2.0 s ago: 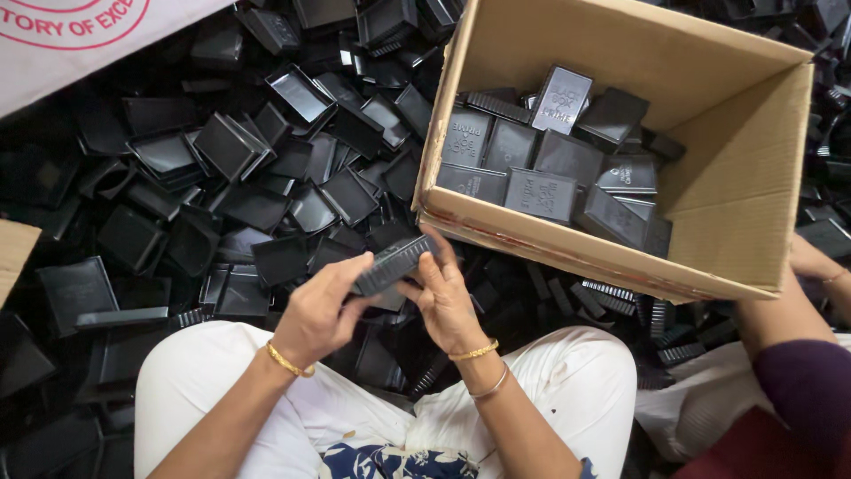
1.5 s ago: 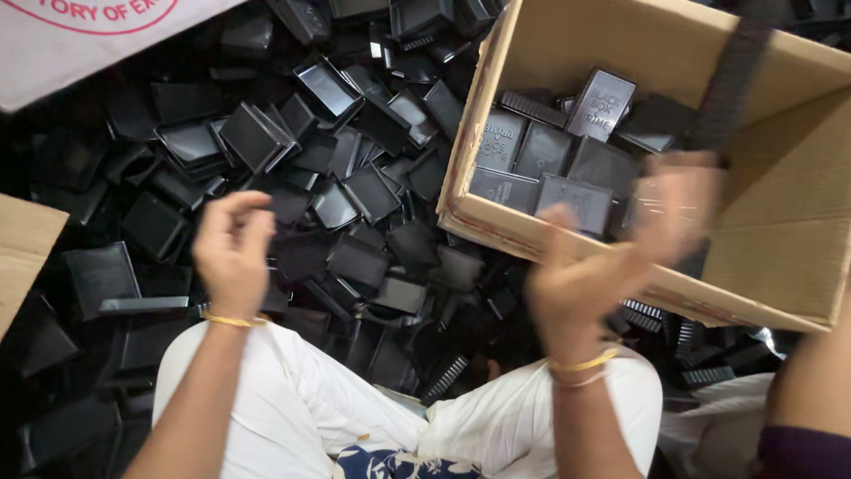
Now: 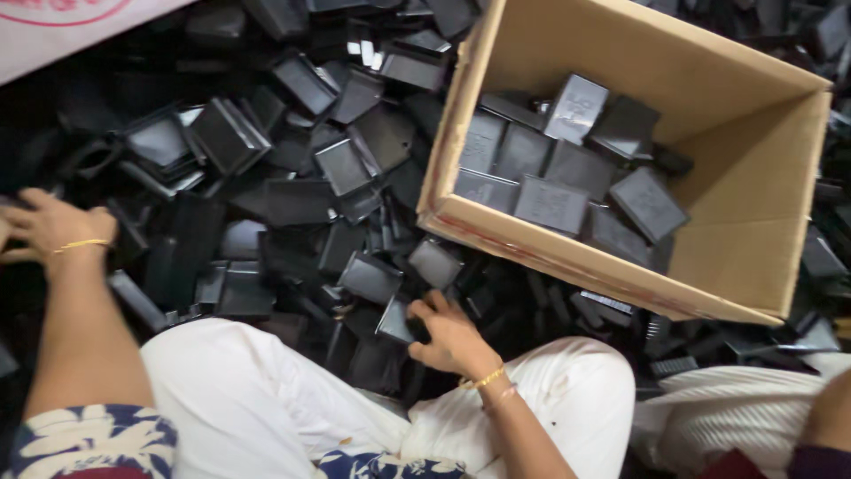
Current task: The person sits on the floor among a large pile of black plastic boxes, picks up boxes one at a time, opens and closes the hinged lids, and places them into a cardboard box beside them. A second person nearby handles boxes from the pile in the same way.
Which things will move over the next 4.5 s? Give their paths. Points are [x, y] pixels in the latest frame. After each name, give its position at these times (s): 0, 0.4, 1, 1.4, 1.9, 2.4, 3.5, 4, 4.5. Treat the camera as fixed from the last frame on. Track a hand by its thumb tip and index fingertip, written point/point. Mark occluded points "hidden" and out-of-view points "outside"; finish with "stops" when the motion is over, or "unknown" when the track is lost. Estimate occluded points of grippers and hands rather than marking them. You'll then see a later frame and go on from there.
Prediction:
black plastic box: hidden hidden [187, 195] [393, 296] [363, 261] [377, 257] [432, 291] [716, 177] [611, 141]
left hand: [106, 202]/[11, 182] [140, 218]/[80, 201] [231, 218]/[160, 158] [406, 340]/[400, 265] [355, 258]/[336, 213] [360, 275]/[359, 253] [362, 294]/[358, 251] [333, 270]/[327, 244] [375, 303]/[400, 270]
right hand: [417, 351]/[413, 316] [422, 336]/[425, 283] [413, 319]/[420, 270] [412, 309]/[411, 256] [417, 290]/[443, 239] [412, 287]/[440, 237] [460, 301]/[470, 279] [639, 345]/[651, 337] [528, 306]/[526, 287]

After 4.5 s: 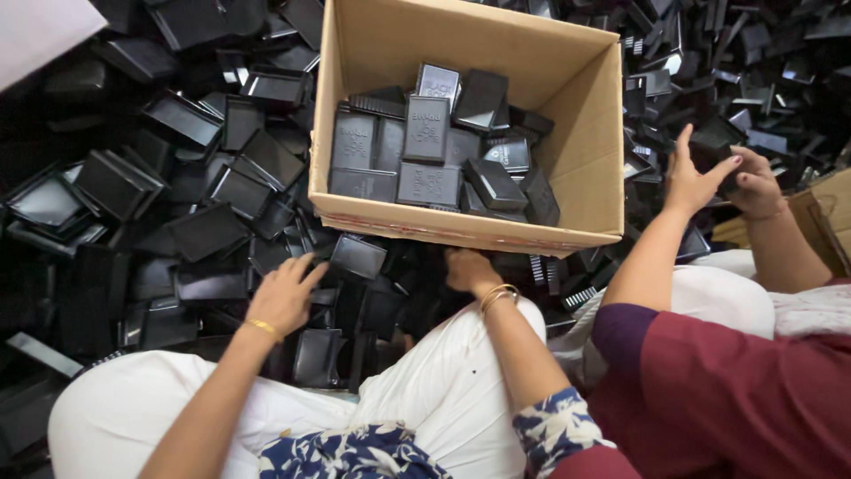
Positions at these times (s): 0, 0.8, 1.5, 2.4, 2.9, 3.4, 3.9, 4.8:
black plastic box: hidden [382, 322] [353, 352] [352, 337] [521, 100] [538, 152] stops
left hand: [307, 299]/[322, 263] [305, 314]/[307, 292] [351, 391]/[355, 342] [331, 351]/[318, 305] [319, 302]/[302, 263] [306, 334]/[302, 308] [257, 295]/[258, 279] [265, 307]/[247, 271]
right hand: [450, 271]/[448, 255] [401, 363]/[424, 353] [371, 385]/[371, 291] [365, 334]/[357, 301] [385, 265]/[390, 246] [399, 305]/[398, 281] [390, 287]/[389, 255] [406, 331]/[420, 274]

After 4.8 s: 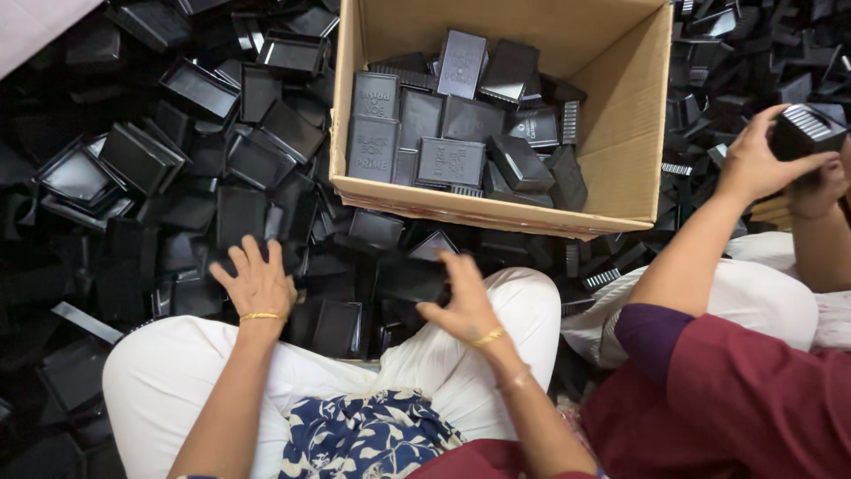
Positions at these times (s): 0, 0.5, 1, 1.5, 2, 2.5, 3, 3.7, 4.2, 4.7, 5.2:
black plastic box: [410, 279] [537, 294] [485, 309] [460, 299] [455, 326] [461, 303] [394, 53] stops
black plastic box: hidden hidden hidden hidden hidden hidden hidden [263, 287] [215, 342] [359, 323] [379, 308]
left hand: [289, 277]/[271, 242] [428, 268]/[428, 253] [433, 266]/[428, 258] [474, 320]/[465, 283] [457, 366]/[466, 312] [435, 322]/[444, 279] [404, 290]/[419, 261] [285, 283]/[244, 273] [171, 363]/[192, 345] [335, 365]/[321, 304] [354, 365]/[334, 298]
right hand: [425, 307]/[440, 250] [570, 300]/[580, 258] [502, 306]/[515, 271] [487, 304]/[496, 262] [495, 330]/[499, 262] [487, 307]/[493, 277] [525, 261]/[531, 221] [548, 279]/[556, 246] [343, 279]/[328, 241] [366, 342]/[386, 246] [406, 279]/[409, 244]

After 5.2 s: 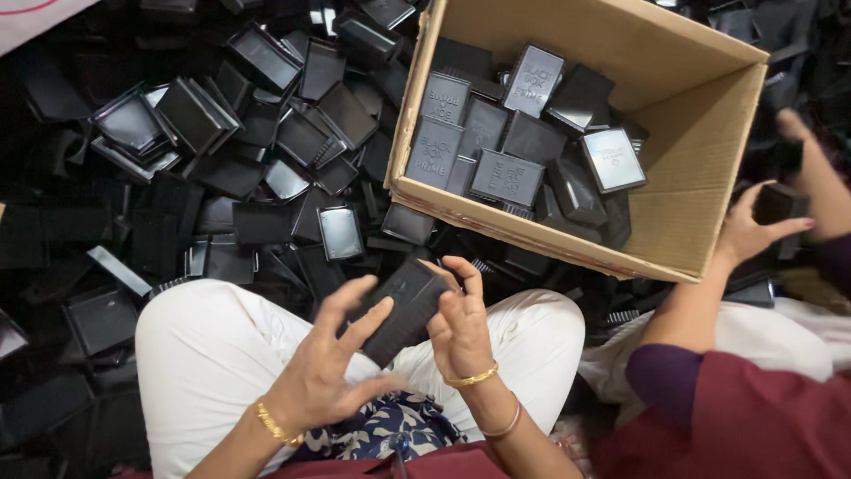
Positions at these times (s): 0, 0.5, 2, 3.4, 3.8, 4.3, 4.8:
black plastic box: [403, 310] [620, 70] [492, 112] stops
black plastic box: hidden hidden [412, 292] [386, 298] [401, 297] [605, 27] [518, 163]
left hand: [387, 371]/[383, 305] [168, 315]/[125, 297] [239, 163]/[246, 159] [389, 346]/[393, 288] [385, 338]/[390, 273] [255, 111]/[220, 84] [268, 166]/[231, 122]
right hand: [448, 294]/[450, 257] [546, 186]/[615, 156] [421, 312]/[440, 301] [397, 347]/[420, 256] [427, 303]/[426, 253] [471, 208]/[470, 196] [360, 216]/[360, 205]

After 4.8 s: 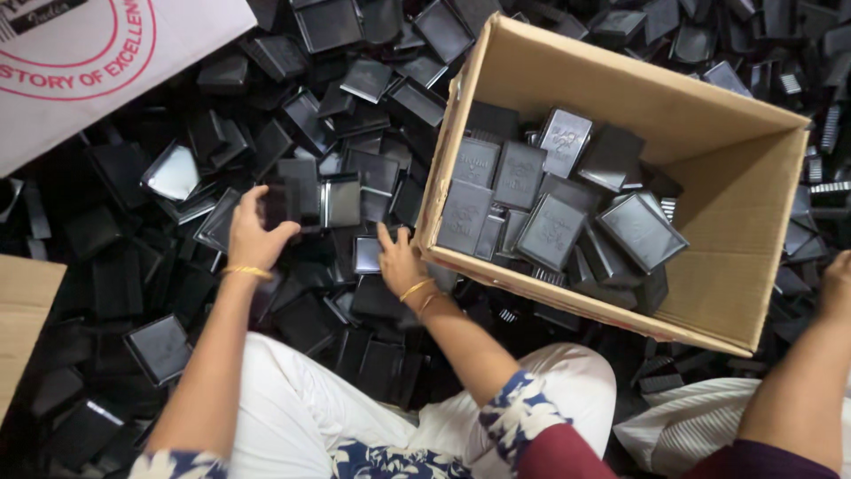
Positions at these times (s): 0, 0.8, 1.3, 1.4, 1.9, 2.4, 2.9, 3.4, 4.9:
black plastic box: [289, 197] [383, 362] [660, 131] [704, 110] [647, 149] stops
black plastic box: hidden [300, 193] [300, 193] [300, 193] [289, 201] [396, 343] [425, 368] [656, 143] [558, 193]
left hand: [297, 223]/[265, 182] [381, 430]/[386, 365] [284, 197]/[260, 169] [301, 178]/[258, 143] [307, 219]/[276, 182] [386, 383]/[390, 330] [403, 422]/[407, 357] [313, 267]/[307, 246] [419, 388]/[404, 340]
right hand: [383, 266]/[383, 255] [413, 386]/[422, 308] [534, 271]/[561, 254] [426, 304]/[439, 276] [346, 299]/[355, 277] [417, 373]/[439, 290] [464, 348]/[470, 295] [535, 265]/[546, 258] [420, 379]/[420, 311]

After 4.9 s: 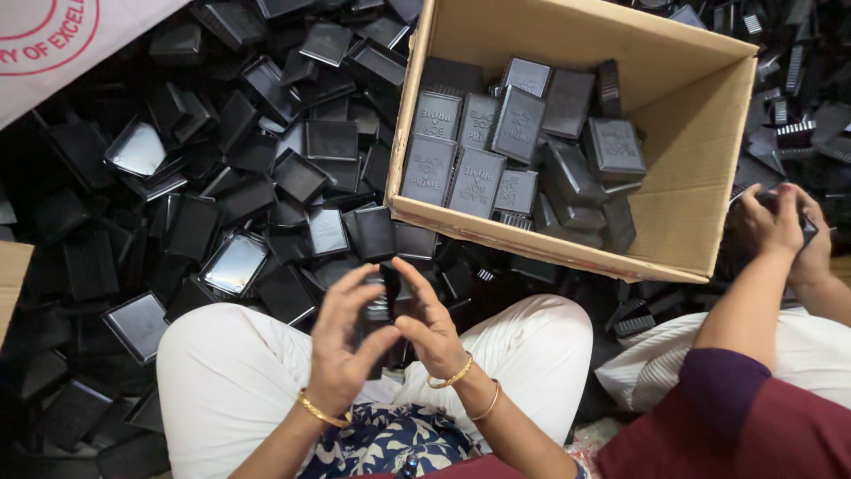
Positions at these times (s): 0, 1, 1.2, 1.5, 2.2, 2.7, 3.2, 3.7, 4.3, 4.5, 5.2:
black plastic box: [379, 303] [552, 209] [639, 81] [557, 104] stops
black plastic box: hidden hidden hidden [305, 193] [361, 304] [363, 295] [387, 282] [604, 107] [622, 102] stops
black plastic box half: [138, 327] [138, 327] [138, 327] [138, 327] [138, 327] [138, 327] [138, 327] [138, 327] [142, 315] [143, 312] [267, 241]
left hand: [395, 332]/[377, 286] [334, 261]/[336, 244] [307, 185]/[305, 172] [311, 221]/[305, 199] [342, 270]/[337, 255] [383, 337]/[360, 273] [347, 314]/[340, 277] [354, 255]/[347, 222] [155, 288]/[108, 279] [197, 310]/[132, 296] [268, 260]/[221, 196]
right hand: [397, 324]/[394, 262] [527, 219]/[534, 199] [461, 216]/[467, 203] [353, 242]/[363, 197] [376, 284]/[365, 247] [381, 294]/[380, 240] [430, 284]/[429, 256] [385, 284]/[384, 245] [405, 303]/[393, 273] [421, 307]/[400, 274] [430, 323]/[416, 299]

